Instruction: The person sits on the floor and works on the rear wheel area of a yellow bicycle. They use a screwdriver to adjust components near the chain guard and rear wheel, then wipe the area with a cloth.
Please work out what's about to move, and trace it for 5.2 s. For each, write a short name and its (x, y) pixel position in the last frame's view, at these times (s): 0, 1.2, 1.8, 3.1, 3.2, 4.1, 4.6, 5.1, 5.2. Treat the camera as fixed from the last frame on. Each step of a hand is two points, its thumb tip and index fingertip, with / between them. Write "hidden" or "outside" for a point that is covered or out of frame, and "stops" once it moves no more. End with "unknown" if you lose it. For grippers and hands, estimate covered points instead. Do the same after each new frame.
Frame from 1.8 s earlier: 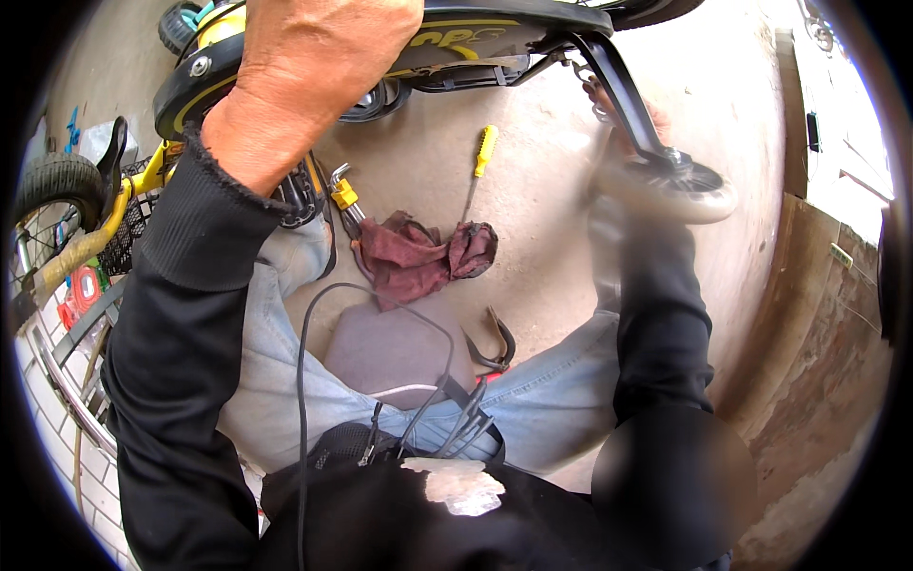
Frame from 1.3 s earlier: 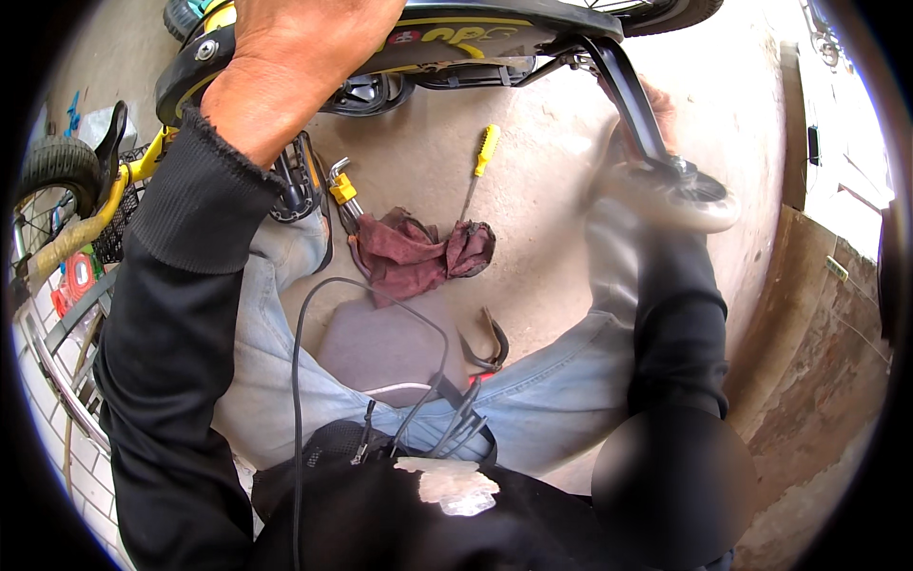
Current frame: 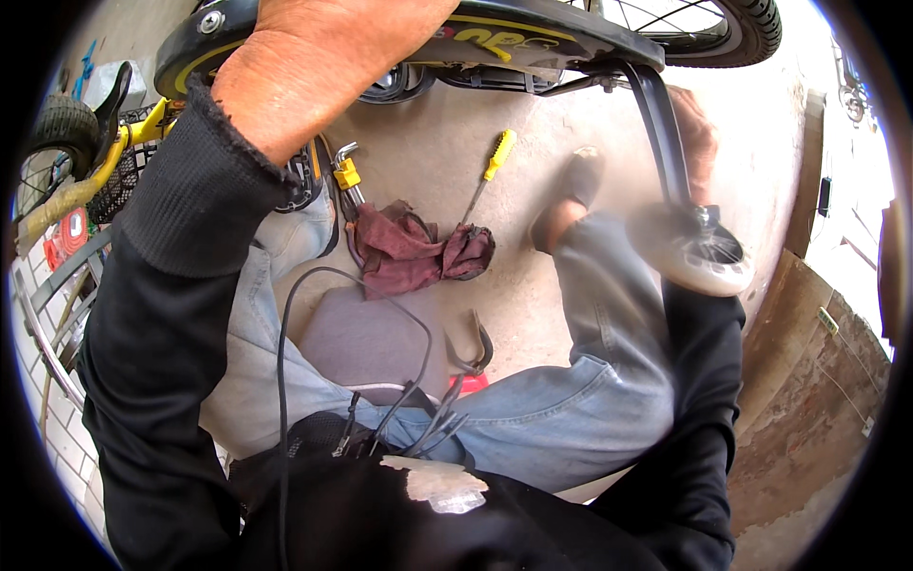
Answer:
flat multi-hole metal wrench: hidden hidden (640, 124) (628, 86) (625, 89) (623, 87) (633, 97) (623, 88) (614, 84)
left hand: outside outside outside outside outside outside outside (442, 32)/outside (422, 46)/outside
right hand: (651, 112)/(645, 80) (663, 110)/(652, 81) (663, 124)/(660, 117) (648, 101)/(634, 88) (636, 98)/(625, 88) (620, 95)/(611, 90) (600, 99)/(611, 87) (595, 93)/(598, 87) (588, 89)/(590, 84)

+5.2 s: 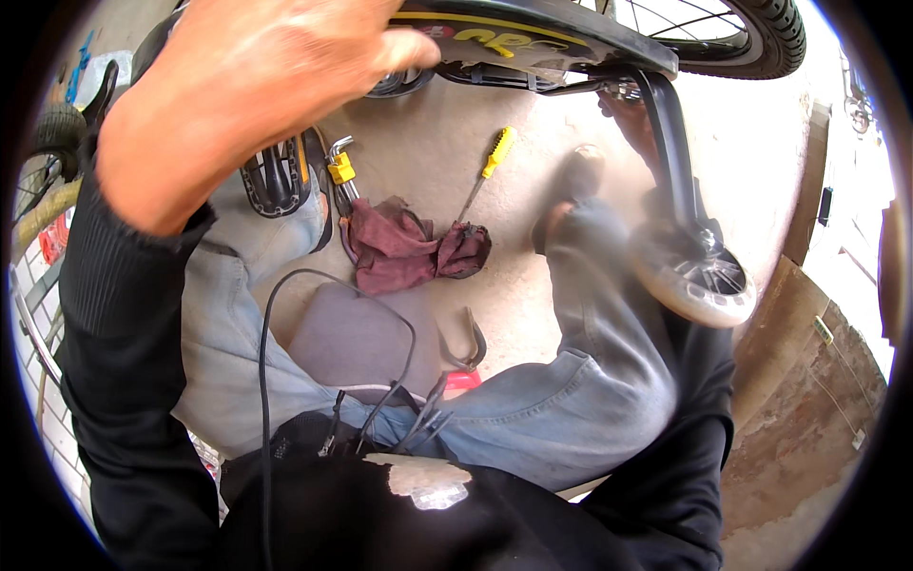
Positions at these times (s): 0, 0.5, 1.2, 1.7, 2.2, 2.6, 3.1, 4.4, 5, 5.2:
yellow and black child's bicycle with training wheels: (479, 39) (489, 37) (494, 33) (484, 30) (495, 27) (489, 28) (492, 26) (474, 26) (474, 29) (496, 30)
flat multi-hole metal wrench: (623, 89) (625, 92) (611, 92) (618, 98) (618, 94) (638, 136) hidden hidden hidden hidden
left hand: (421, 44)/outside (428, 40)/outside (426, 32)/outside (427, 31)/outside (433, 21)/outside (428, 28)/outside (428, 24)/outside (426, 28)/outside (427, 26)/outside (438, 22)/outside
right hand: (597, 92)/(599, 87) (601, 93)/(599, 92) (579, 88)/(577, 95) (579, 100)/(594, 99) (582, 105)/(595, 123) (617, 113)/(623, 128) (640, 98)/(638, 108) (691, 117)/(683, 119) (675, 116)/(675, 116) (681, 118)/(673, 112)

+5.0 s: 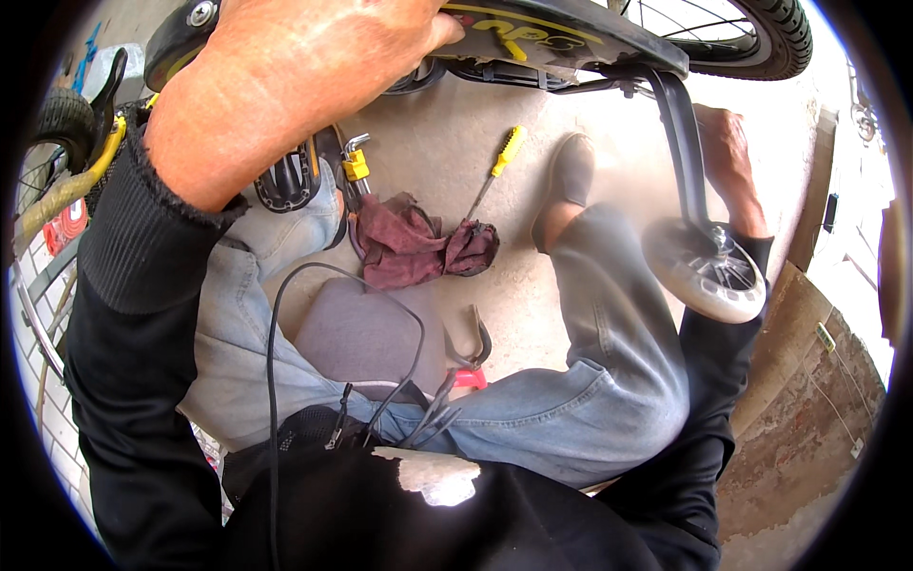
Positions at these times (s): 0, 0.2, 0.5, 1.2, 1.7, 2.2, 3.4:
yellow and black child's bicycle with training wheels: (496, 31) (518, 34) (521, 31) (505, 28) (512, 27) (523, 28) (507, 21)
right hand: (687, 123)/(687, 123) (693, 125)/(684, 119) (691, 117)/(686, 110) (695, 108)/(706, 120) (695, 101)/(712, 119) (673, 102)/(676, 108) (691, 114)/(699, 121)

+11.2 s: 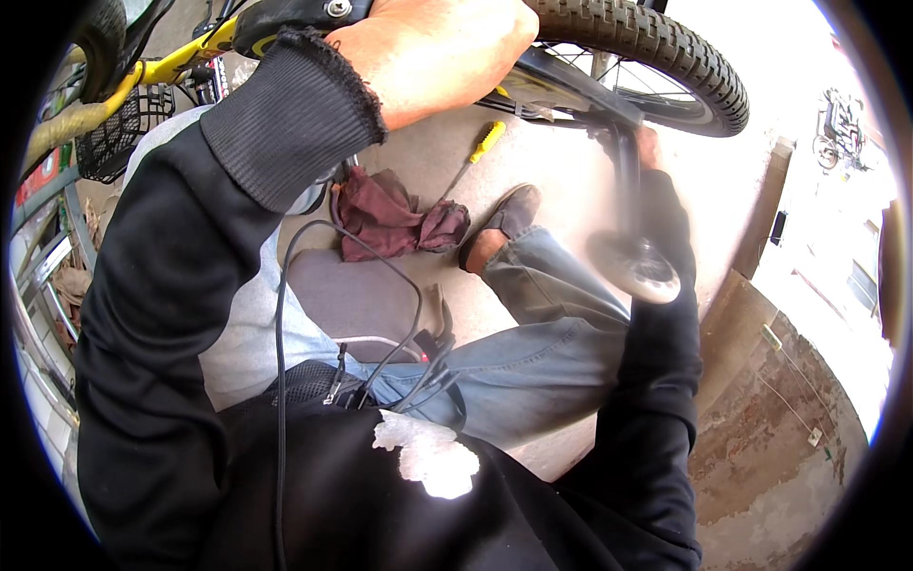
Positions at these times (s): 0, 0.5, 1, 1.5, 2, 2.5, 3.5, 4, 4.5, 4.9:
right hand: (572, 123)/(585, 134) (579, 132)/(591, 142) (588, 144)/(598, 150) (576, 143)/(587, 150) (576, 135)/(586, 135) (558, 135)/(568, 128) (548, 131)/(555, 120) (554, 128)/(564, 119) stops

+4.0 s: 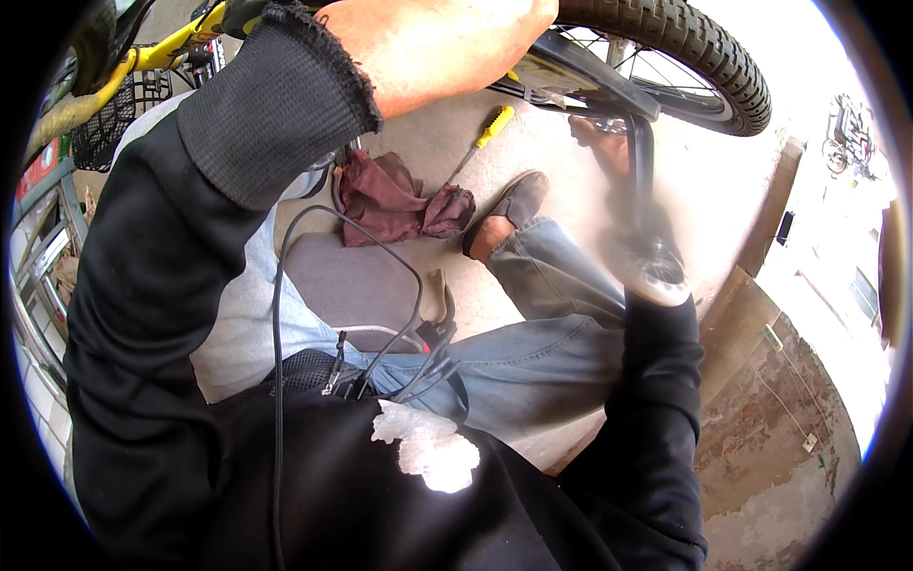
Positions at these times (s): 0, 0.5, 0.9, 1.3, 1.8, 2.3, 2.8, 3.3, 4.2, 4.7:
flat multi-hole metal wrench: (605, 126) (609, 126) (608, 124) (617, 126) (616, 124) (619, 124) hidden hidden (655, 144) (655, 143)
right hand: (569, 117)/(580, 108) (573, 122)/(585, 107) (569, 119)/(583, 101) (616, 131)/(617, 116) (624, 121)/(623, 113) (625, 125)/(626, 119) (637, 137)/(643, 136) (646, 143)/(646, 139) (640, 142)/(652, 144) (640, 144)/(653, 144)

